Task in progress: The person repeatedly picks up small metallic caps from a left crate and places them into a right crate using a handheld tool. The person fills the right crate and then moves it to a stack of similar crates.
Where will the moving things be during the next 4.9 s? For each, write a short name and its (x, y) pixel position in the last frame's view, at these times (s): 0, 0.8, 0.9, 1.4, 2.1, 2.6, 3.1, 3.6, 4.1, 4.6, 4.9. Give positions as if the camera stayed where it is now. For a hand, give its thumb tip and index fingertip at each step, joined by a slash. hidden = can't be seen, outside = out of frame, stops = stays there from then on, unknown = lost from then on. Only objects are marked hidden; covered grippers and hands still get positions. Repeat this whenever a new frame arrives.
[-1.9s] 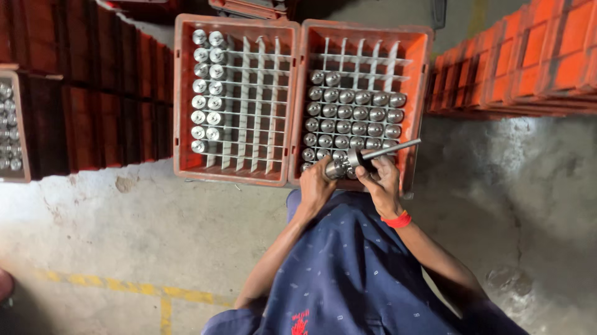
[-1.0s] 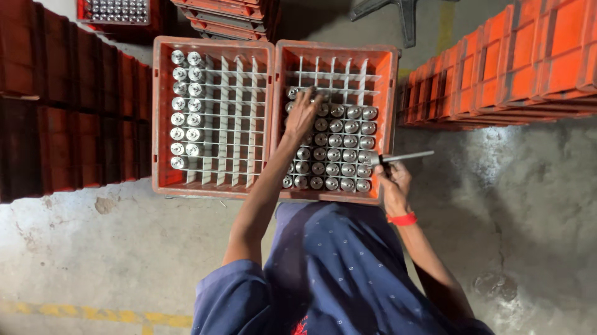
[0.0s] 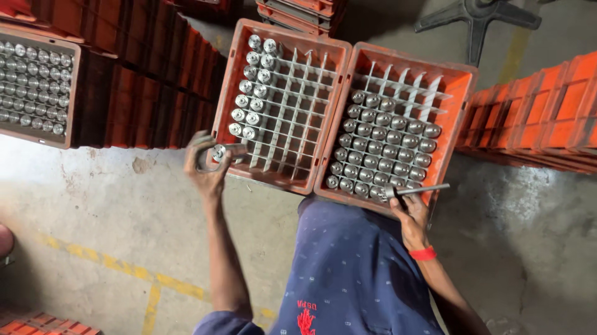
metal pin gauge tool with long rod: (412, 191) (404, 191) (418, 186) (436, 182) (413, 177) (394, 173) (404, 190) (443, 187) (436, 191) (411, 181) (417, 175)
shiny metal cap: (219, 153) (380, 202) (385, 195) (406, 110) stops
shiny metal cap: (249, 133) (249, 133) (249, 133) (249, 133) (250, 133) (340, 174) (378, 201) (415, 113) (421, 112) stops
shiny metal cap: (235, 128) (235, 128) (235, 128) (235, 128) (235, 128) (235, 128) (235, 128) (235, 128) (235, 129) (246, 142) (360, 182)
left hand: (231, 153)/(215, 144) (376, 219)/(375, 207) (382, 208)/(380, 188) (379, 120)/(397, 104) (257, 137)/(246, 126) (347, 176)/(340, 169) (374, 217)/(373, 199) (394, 120)/(422, 103) (247, 135)/(239, 120) (274, 140)/(260, 133) (359, 188)/(352, 179)
right hand: (390, 201)/(396, 188) (387, 209)/(388, 194) (401, 200)/(404, 186) (413, 189)/(418, 180) (392, 190)/(396, 178) (374, 189)/(378, 174) (387, 208)/(389, 192) (419, 193)/(426, 182) (411, 199)/(420, 186) (390, 195)/(393, 178) (395, 197)/(398, 176)

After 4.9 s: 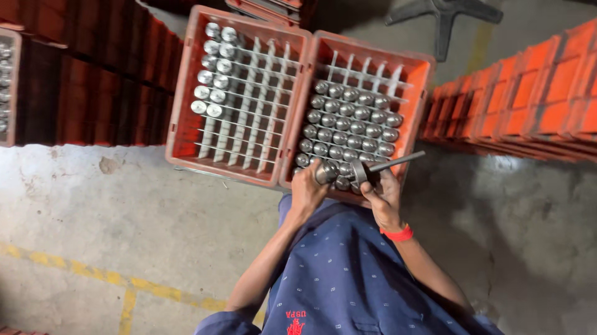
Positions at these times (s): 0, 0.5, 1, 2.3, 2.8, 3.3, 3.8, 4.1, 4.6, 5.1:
metal pin gauge tool with long rod: (383, 165) (405, 193) (436, 177) (375, 174) (370, 161) (366, 180) (427, 166) (405, 173) (391, 172) (362, 170)
shiny metal cap: (326, 173) (370, 199) (386, 193) (398, 105) stops
shiny metal cap: (214, 110) (214, 110) (214, 110) (222, 112) (274, 138) (331, 188) (329, 85) (325, 72) stops
shiny metal cap: (198, 107) (198, 107) (198, 107) (198, 107) (198, 107) (198, 107) (198, 107) (198, 107) (204, 108) (236, 129)
left hand: (329, 180)/(322, 171) (359, 208)/(356, 195) (379, 200)/(367, 176) (231, 117)/(225, 103) (301, 144)/(295, 139) (338, 200)/(338, 184) (324, 98)/(323, 74) (310, 91)/(321, 69) (211, 111)/(202, 96) (265, 131)/(258, 140)
right hand: (362, 187)/(365, 166) (384, 209)/(387, 192) (417, 191)/(420, 176) (358, 184)/(361, 167) (350, 181)/(354, 157) (346, 198)/(347, 175) (400, 174)/(408, 160) (382, 181)/(388, 168) (369, 181)/(375, 168) (346, 182)/(350, 167)

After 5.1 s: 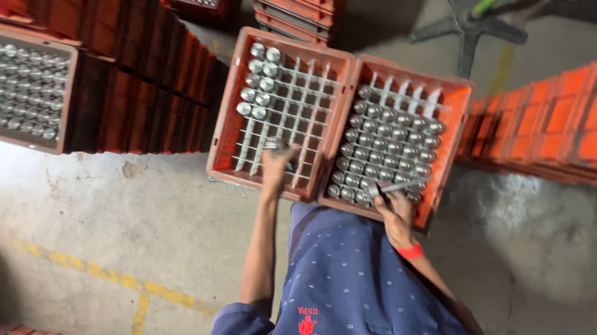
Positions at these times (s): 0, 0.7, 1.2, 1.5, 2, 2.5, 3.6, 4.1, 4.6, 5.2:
metal pin gauge tool with long rod: (392, 188) (404, 199) (447, 202) (436, 209) (414, 197) (399, 186) (435, 199) (425, 206) (406, 204) (402, 198)
shiny metal cap: (275, 145) (377, 207) (363, 78) (368, 77) stops
shiny metal cap: (258, 113) (258, 113) (258, 113) (258, 113) (258, 112) (349, 181) (374, 95) stops
shiny metal cap: (243, 109) (243, 109) (243, 109) (243, 109) (243, 109) (243, 109) (243, 109) (245, 109) (239, 120) (368, 205)
left hand: (297, 146)/(288, 154) (376, 221)/(371, 204) (338, 86)/(364, 58) (328, 120)/(329, 104) (263, 116)/(250, 104) (349, 186)/(345, 175) (355, 103)/(372, 84) (254, 120)/(242, 102) (245, 127)/(229, 116) (367, 219)/(368, 200)
right hand: (375, 198)/(379, 184) (386, 216)/(388, 199) (421, 203)/(429, 193) (410, 213)/(417, 202) (389, 205)/(395, 193) (376, 199)/(380, 183) (410, 204)/(417, 192) (400, 210)/(406, 201) (383, 210)/(390, 197) (380, 214)/(383, 195)

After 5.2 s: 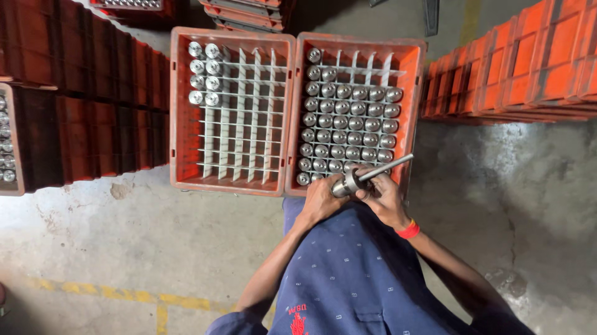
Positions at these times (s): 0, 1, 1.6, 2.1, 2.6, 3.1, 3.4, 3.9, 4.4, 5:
metal pin gauge tool with long rod: (375, 172) (411, 173) (389, 169) (371, 156) (383, 165) (411, 162) (406, 174) (397, 174) (369, 156) (388, 163)
shiny metal cap: (340, 187) (330, 58) stops
shiny metal cap: (212, 99) (212, 99) (212, 103) (317, 168) (350, 184) (344, 76) (351, 77) stops
shiny metal cap: (196, 97) (196, 97) (196, 97) (196, 97) (196, 97) (196, 97) (196, 97) (194, 102) (323, 174) (353, 182)
left hand: (348, 198)/(346, 180) (317, 100)/(324, 81) (231, 103)/(213, 90) (326, 175)/(320, 161) (359, 197)/(352, 180) (325, 92)/(351, 66) (286, 100)/(289, 85) (213, 103)/(192, 89) (331, 178)/(327, 168) (361, 194)/(354, 178)
right hand: (356, 192)/(356, 173) (389, 180)/(392, 170) (366, 181)/(371, 168) (351, 175)/(352, 158) (367, 183)/(368, 168) (386, 170)/(390, 159) (382, 181)/(385, 170) (375, 184)/(380, 171) (348, 175)/(351, 160) (373, 178)/(375, 165)

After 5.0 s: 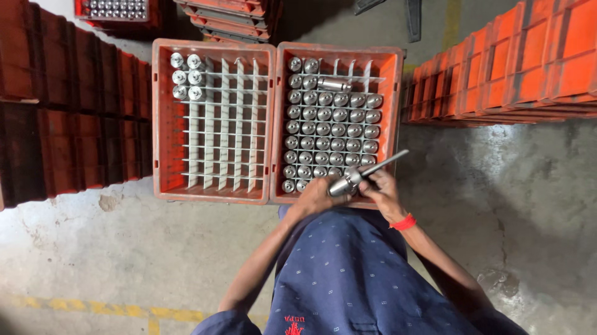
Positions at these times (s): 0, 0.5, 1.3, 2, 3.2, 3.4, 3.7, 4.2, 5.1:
metal pin gauge tool with long rod: (375, 167) (418, 181) (411, 182) (374, 166) (407, 171) (402, 175) (406, 180) (397, 188) (371, 173)
shiny metal cap: (340, 187) (325, 69) stops
shiny metal cap: (195, 93) (195, 93) (198, 93) (239, 132) (342, 83) stops
shiny metal cap: (180, 92) (180, 92) (180, 92) (180, 92) (180, 92) (180, 92) (182, 92) (170, 112) (342, 193)
left hand: (348, 199)/(341, 184) (315, 79)/(327, 50) (235, 100)/(218, 84) (268, 129)/(267, 132) (332, 89)/(353, 65) (329, 100)/(341, 81) (203, 95)/(192, 73) (200, 116)/(178, 107) (351, 207)/(348, 190)
right hand: (361, 183)/(362, 169) (397, 187)/(402, 174) (391, 187)/(394, 176) (353, 177)/(356, 165) (385, 178)/(389, 165) (381, 182)/(385, 169) (385, 188)/(389, 176) (377, 195)/(381, 183) (358, 194)/(357, 178)

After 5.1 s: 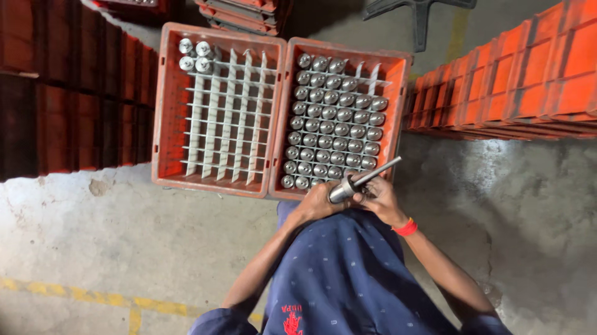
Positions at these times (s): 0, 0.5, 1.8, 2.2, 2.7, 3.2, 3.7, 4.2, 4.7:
metal pin gauge tool with long rod: (369, 176) (425, 178) (376, 178) (355, 164) (407, 159) (405, 179) (397, 188) (384, 173) (360, 172)
shiny metal cap: (340, 193) (353, 71) stops
shiny metal cap: (202, 64) (202, 64) (237, 116) (321, 179) (342, 148) (368, 87) stops
shiny metal cap: (187, 63) (187, 63) (187, 63) (187, 63) (187, 63) (187, 63) (190, 65) (235, 120) (327, 183)
left hand: (347, 208)/(345, 191) (344, 84)/(354, 50) (257, 109)/(253, 109) (330, 189)/(323, 174) (352, 160)/(342, 135) (336, 100)/(347, 77) (209, 67)/(187, 51) (271, 117)/(262, 119) (334, 190)/(332, 172)
right hand: (355, 195)/(355, 179) (403, 183)/(410, 171) (355, 186)/(358, 176) (335, 183)/(338, 165) (383, 167)/(387, 158) (382, 184)/(388, 172) (376, 191)/(380, 180) (362, 181)/(365, 172) (343, 186)/(345, 169)

